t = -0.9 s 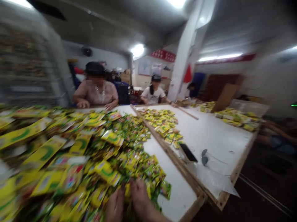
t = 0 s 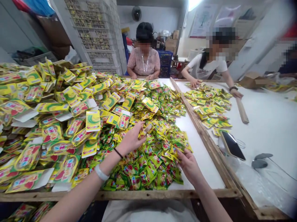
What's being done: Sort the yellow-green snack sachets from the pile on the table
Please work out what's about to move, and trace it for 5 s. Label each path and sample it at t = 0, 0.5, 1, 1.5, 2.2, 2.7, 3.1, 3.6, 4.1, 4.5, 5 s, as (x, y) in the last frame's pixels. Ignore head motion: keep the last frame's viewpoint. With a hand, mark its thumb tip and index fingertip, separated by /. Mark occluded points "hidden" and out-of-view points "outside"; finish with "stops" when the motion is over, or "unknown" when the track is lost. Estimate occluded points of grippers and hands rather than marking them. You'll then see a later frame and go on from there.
yellow snack carton: (143, 131) (151, 153) (151, 172) (153, 176) hidden hidden hidden hidden hidden hidden hidden
yellow snack carton: (93, 120) (93, 120) (93, 120) (93, 120) (93, 120) (93, 120) (93, 120) (105, 118) (139, 166) (142, 170) (149, 180)
bunch of yellow-green sachets: (179, 150) (159, 147) (156, 167) hidden hidden hidden hidden hidden hidden hidden hidden
bunch of yellow-green sachets: hidden hidden hidden hidden (131, 156) (137, 149) (143, 153) (159, 149) (156, 154) (145, 164) hidden
left hand: (145, 136)/(146, 129) (163, 168)/(161, 159) (161, 188)/(165, 173) (161, 202)/(165, 182) (131, 165)/(129, 152) (128, 151)/(132, 148) (130, 151)/(132, 146) (107, 127)/(112, 117) (147, 167)/(150, 158) (153, 179)/(154, 166) (158, 205)/(157, 161)
right hand: (177, 151)/(176, 149) (163, 151)/(158, 148) (161, 171)/(159, 167) (162, 184)/(155, 182) (137, 159)/(131, 149) (146, 149)/(145, 149) (142, 156)/(141, 152) (158, 151)/(159, 151) (154, 153)/(154, 151) (146, 169)/(141, 171) (154, 190)/(148, 195)

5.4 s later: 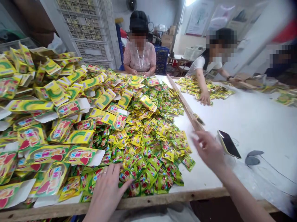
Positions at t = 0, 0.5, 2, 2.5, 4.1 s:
yellow snack carton: (199, 119) (216, 104) (216, 104) (216, 104) hidden
yellow snack carton: (120, 120) (120, 120) (129, 125) (152, 169) hidden
bunch of yellow-green sachets: hidden (171, 147) (172, 153) (163, 162) hidden
left hand: (132, 176)/(126, 169) (128, 173)/(125, 173) (134, 134)/(131, 127) (166, 180)/(164, 164) unknown
right hand: (190, 142)/(192, 135) (175, 153)/(175, 154) (175, 151)/(174, 147) (168, 168)/(158, 167) (192, 154)/(193, 144)

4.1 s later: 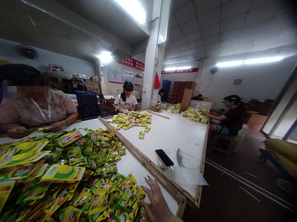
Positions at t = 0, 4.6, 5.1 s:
right hand: (146, 202)/(142, 189) (110, 160)/(109, 152) (105, 182)/(106, 179)

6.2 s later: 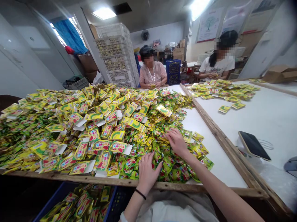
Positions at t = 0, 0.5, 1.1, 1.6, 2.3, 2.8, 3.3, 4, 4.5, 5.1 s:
yellow snack carton: (121, 148) (121, 148) (121, 148) (125, 146) (156, 162) (175, 164) (177, 163) (176, 160) (219, 118) (224, 105)
bunch of yellow-green sachets: hidden (162, 147) (163, 148) (173, 148) (178, 145) (197, 144) (185, 160) hidden hidden hidden
left hand: (160, 161)/(155, 153) (154, 151)/(156, 148) (158, 145)/(162, 147) (132, 148)/(137, 138) (158, 144)/(160, 145) (182, 168)/(189, 166) (189, 179)/(191, 171) (190, 190)/(182, 157) (177, 148)/(172, 139) (173, 144)/(168, 136)
right hand: (168, 136)/(164, 137) (166, 141)/(166, 146) (167, 146)/(166, 147) (171, 150)/(172, 150) (180, 142)/(180, 140) (193, 143)/(193, 141) (187, 164)/(180, 162) (184, 178)/(177, 177) (207, 140)/(213, 138) (185, 146)/(192, 148)

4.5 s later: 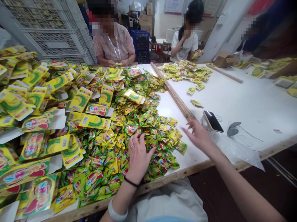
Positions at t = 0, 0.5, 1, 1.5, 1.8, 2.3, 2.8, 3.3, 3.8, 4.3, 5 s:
yellow snack carton: (197, 104) (204, 88) stops
yellow snack carton: (94, 122) (94, 122) (94, 122) (96, 122) (133, 158) (140, 177) (192, 105) (201, 93) stops
yellow snack carton: (99, 110) (99, 110) (99, 110) (99, 110) (99, 110) (99, 110) (99, 110) (99, 110) (99, 110) (99, 110) (117, 120)
bunch of yellow-green sachets: hidden (160, 145) (153, 150) (162, 151) (157, 146) (146, 175) hidden hidden hidden hidden hidden
bunch of yellow-green sachets: hidden hidden hidden hidden hidden hidden hidden (162, 134) (147, 139) (149, 144) (170, 143)
left hand: (155, 146)/(148, 136) (151, 144)/(143, 134) (145, 151)/(147, 148) (99, 128)/(102, 119) (145, 165)/(140, 160) (153, 194)/(154, 163) (142, 141)/(142, 134) (137, 144)/(139, 140) (138, 145)/(142, 142) (141, 152)/(145, 155) (122, 128)/(122, 121)
right hand: (184, 128)/(189, 125) (166, 145)/(172, 145) (153, 153)/(153, 144) (163, 153)/(160, 146) (159, 149)/(157, 141) (158, 181)/(148, 181) (174, 132)/(181, 116) (167, 135)/(164, 135) (155, 138)/(154, 143) (148, 147)/(147, 140) (166, 147)/(166, 140)

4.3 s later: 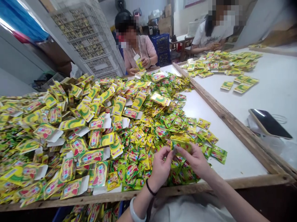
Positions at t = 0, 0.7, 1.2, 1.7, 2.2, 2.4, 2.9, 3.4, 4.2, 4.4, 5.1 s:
yellow snack carton: (132, 113) (148, 121) (175, 167) (193, 149) (266, 89) stops
yellow snack carton: (161, 99) (161, 99) (161, 99) (161, 99) (161, 99) (161, 99) (161, 99) (161, 99) (161, 99) (164, 99) (181, 152)
bunch of yellow-green sachets: (180, 145) (204, 146) (183, 168) hidden hidden hidden hidden hidden hidden hidden hidden
bunch of yellow-green sachets: hidden hidden hidden hidden (162, 139) (162, 138) (173, 145) (172, 145) (189, 138) (194, 140) (188, 152)
left hand: (172, 151)/(175, 155) (152, 128)/(152, 122) (190, 180)/(189, 160) (192, 174)/(184, 142) (163, 142)/(160, 146) (164, 140)/(159, 144) (171, 145)/(174, 145) (174, 148)/(173, 141) (174, 119)/(179, 111) (164, 103)/(171, 96) (192, 161)/(193, 146)
right hand: (179, 147)/(177, 140) (199, 149)/(198, 142) (187, 167)/(178, 167) (212, 153)/(206, 152) (208, 142)/(214, 131) (217, 153)/(219, 148) (191, 143)/(187, 144) (175, 148)/(172, 139) (190, 138)/(192, 141) (196, 141)/(201, 146) (193, 154)/(185, 156)

